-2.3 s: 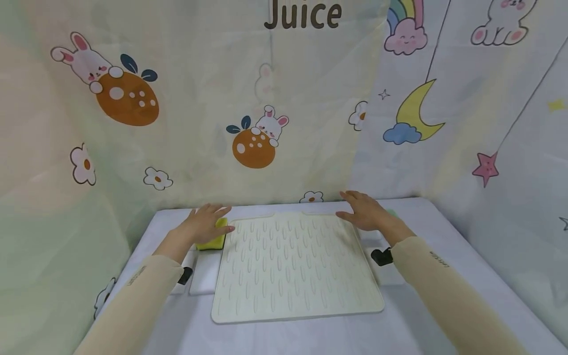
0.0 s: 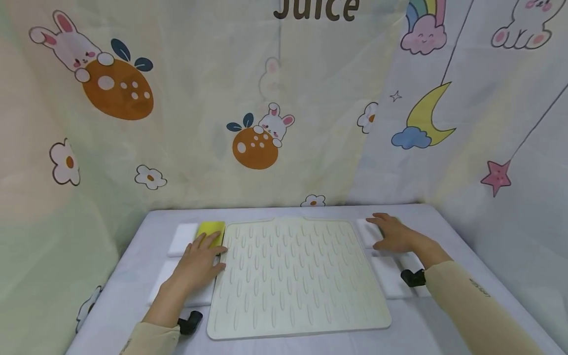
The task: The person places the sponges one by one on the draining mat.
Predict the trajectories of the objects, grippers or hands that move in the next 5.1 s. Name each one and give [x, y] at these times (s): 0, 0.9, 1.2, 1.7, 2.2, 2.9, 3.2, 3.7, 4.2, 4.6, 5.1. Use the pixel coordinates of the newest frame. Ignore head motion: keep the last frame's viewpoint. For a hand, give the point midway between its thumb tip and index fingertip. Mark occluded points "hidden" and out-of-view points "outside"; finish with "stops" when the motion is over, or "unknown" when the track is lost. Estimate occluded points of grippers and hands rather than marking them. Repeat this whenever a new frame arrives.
white rectangular sponge: [371, 234] [371, 234] [371, 234] [371, 234] [368, 231] [368, 231] [367, 230] [358, 232] [349, 234] [343, 235] [342, 235]
left hand: [225, 259] [223, 267] stops
right hand: [372, 233] [371, 231] [373, 233] [372, 234] [369, 232] [368, 231] [365, 230] [357, 233] [347, 235] [341, 236] unknown

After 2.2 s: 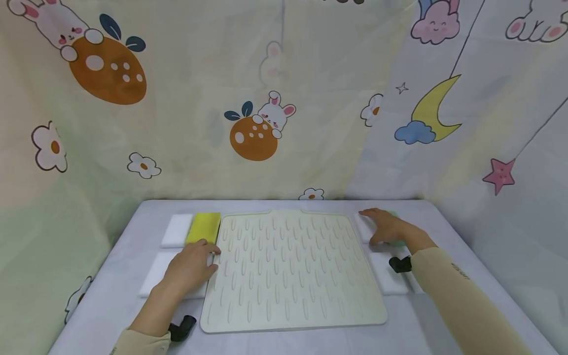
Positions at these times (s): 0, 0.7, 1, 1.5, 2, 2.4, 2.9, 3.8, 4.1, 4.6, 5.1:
white rectangular sponge: [367, 227] [367, 227] [366, 226] [357, 228] [348, 230] [342, 231] stops
right hand: [368, 229] [368, 227] [365, 227] [356, 229] [346, 231] [340, 232] unknown

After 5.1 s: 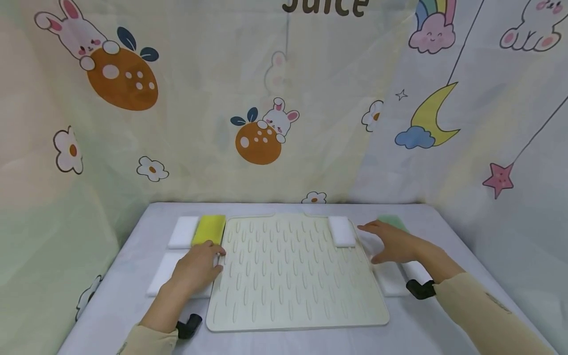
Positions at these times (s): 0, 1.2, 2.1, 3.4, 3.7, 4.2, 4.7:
white rectangular sponge: [390, 275] [390, 275] [387, 270] [360, 268] [357, 268] stops
right hand: [367, 245] [384, 276] [381, 271] [354, 268] [350, 268] stops

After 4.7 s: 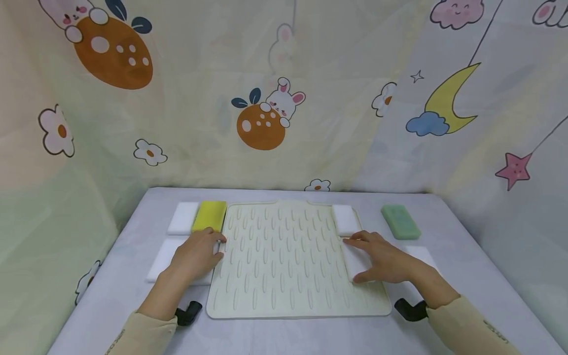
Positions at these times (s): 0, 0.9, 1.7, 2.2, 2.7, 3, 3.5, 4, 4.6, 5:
right hand: [351, 262] [353, 263] [369, 256] [389, 257] [405, 264] [416, 268] [420, 273] [417, 271] stops

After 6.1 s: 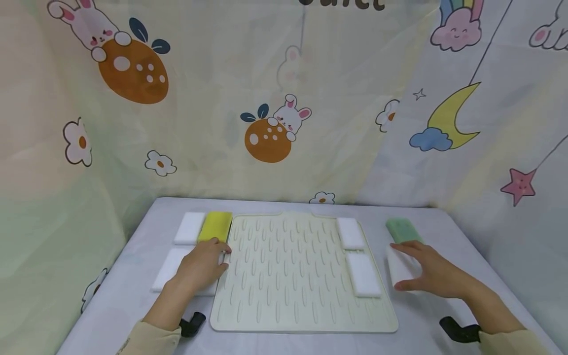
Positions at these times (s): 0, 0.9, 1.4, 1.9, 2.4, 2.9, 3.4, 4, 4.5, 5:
white rectangular sponge: [403, 266] [386, 253] [373, 246] [360, 235] [349, 230] [339, 230] [332, 230] [327, 232] stops
right hand: [396, 268] [377, 255] [364, 246] [351, 236] [341, 231] [332, 228] [326, 228] [319, 230] stops

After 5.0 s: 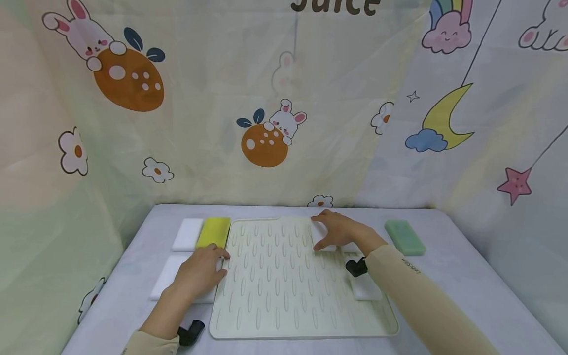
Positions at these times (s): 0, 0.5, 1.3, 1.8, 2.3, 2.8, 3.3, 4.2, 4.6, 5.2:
right hand: [315, 234] [314, 234] [313, 235] [313, 235] [314, 235] [319, 231] [337, 225] [372, 228] [390, 234] [400, 237]

